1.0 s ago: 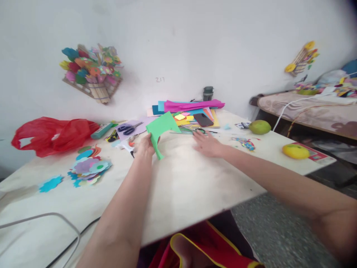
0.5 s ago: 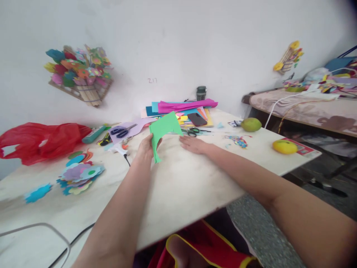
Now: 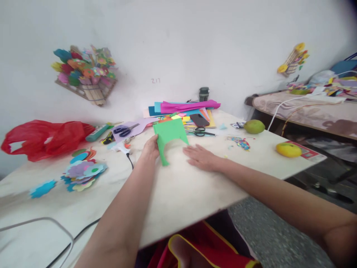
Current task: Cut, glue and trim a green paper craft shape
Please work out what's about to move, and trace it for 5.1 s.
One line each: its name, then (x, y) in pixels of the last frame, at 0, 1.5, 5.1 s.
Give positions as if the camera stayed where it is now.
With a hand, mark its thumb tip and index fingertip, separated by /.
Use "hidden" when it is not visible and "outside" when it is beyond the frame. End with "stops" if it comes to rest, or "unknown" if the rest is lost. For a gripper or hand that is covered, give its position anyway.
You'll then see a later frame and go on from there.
left hand: (159, 136)/(161, 132) (159, 136)/(159, 142) (150, 137)/(151, 142)

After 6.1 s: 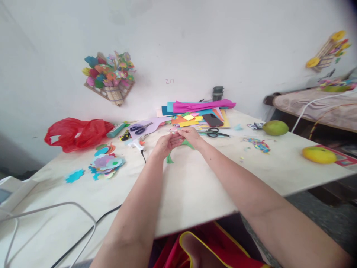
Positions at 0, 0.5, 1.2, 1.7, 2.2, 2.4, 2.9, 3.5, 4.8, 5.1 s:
left hand: (173, 133)/(179, 135) (172, 134)/(179, 135) (174, 132)/(183, 141) (175, 132)/(185, 140) (173, 131)/(184, 141) (174, 132)/(184, 141) (175, 132)/(185, 140) (176, 133)/(184, 141) (173, 132)/(174, 137) (171, 130)/(181, 136)
right hand: (177, 131)/(176, 135) (174, 136)/(174, 135) (174, 129)/(174, 134) (176, 130)/(176, 133) (179, 129)/(177, 130) (177, 131)/(174, 133) (178, 132)/(177, 136) (182, 129)/(180, 132) (207, 124)/(211, 124) (186, 131)/(184, 130)

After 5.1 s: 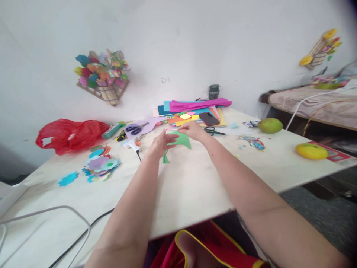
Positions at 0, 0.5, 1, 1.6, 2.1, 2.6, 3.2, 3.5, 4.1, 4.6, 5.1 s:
green paper sheet: (180, 139) (180, 139) (180, 139) (180, 139) (169, 141) (165, 127) (171, 120) (172, 123) (149, 120) stops
black-handled scissors: (211, 131) (211, 131) (211, 131) (204, 132) (200, 130) (195, 128) (190, 124) (190, 124) (191, 139) (188, 142) (184, 143)
left hand: (166, 130)/(176, 136) (166, 131)/(178, 134) (170, 131)/(176, 136) (164, 150)/(159, 147) (160, 141)/(159, 140) (160, 135)/(158, 135) (167, 135)/(166, 135) (171, 140)/(170, 139) (157, 134)/(154, 134) stops
right hand: (182, 130)/(180, 130) (176, 134)/(176, 136) (185, 128)/(184, 129) (206, 131)/(205, 130) (205, 131)/(208, 127) (190, 125)/(195, 129) (185, 124)/(188, 120) (186, 125)/(189, 121) (185, 137)/(187, 140) (185, 142)/(186, 147) (181, 142)/(182, 148)

